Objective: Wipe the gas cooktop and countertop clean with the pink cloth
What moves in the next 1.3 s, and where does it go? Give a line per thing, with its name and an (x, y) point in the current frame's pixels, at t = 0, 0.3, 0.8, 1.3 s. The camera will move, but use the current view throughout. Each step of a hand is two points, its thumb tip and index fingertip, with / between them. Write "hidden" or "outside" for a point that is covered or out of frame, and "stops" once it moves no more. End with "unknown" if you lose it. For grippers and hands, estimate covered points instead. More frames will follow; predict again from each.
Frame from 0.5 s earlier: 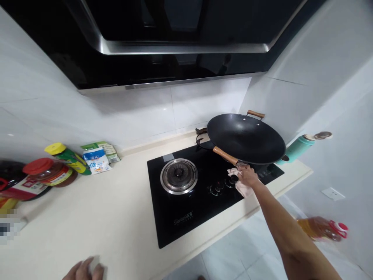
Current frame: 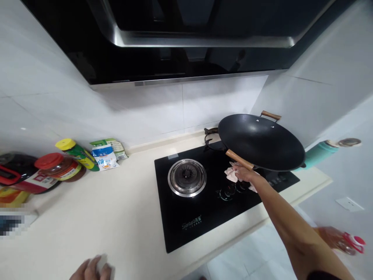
pink cloth: (231, 176) (220, 171) (211, 176) (194, 209)

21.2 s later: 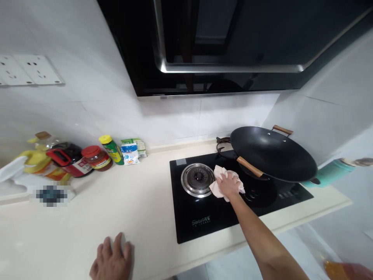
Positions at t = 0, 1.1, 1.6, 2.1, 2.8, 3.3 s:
pink cloth: (225, 183) (258, 251) (226, 244) (228, 183) (176, 275) (209, 219)
right hand: (219, 179)/(221, 176) (262, 243)/(255, 235) (228, 234)/(222, 225) (219, 179)/(225, 176) (180, 275)/(174, 252) (226, 209)/(224, 197)

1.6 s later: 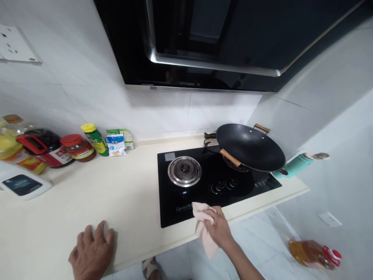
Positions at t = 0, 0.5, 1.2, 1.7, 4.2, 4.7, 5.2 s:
pink cloth: (205, 227) (211, 174) (157, 254) (191, 206) (207, 235) (207, 238) (141, 279)
right hand: (207, 218)/(203, 211) (203, 171)/(209, 169) (160, 254)/(156, 235) (207, 196)/(206, 186) (212, 218)/(205, 223) (205, 222)/(197, 229) (154, 247)/(146, 252)

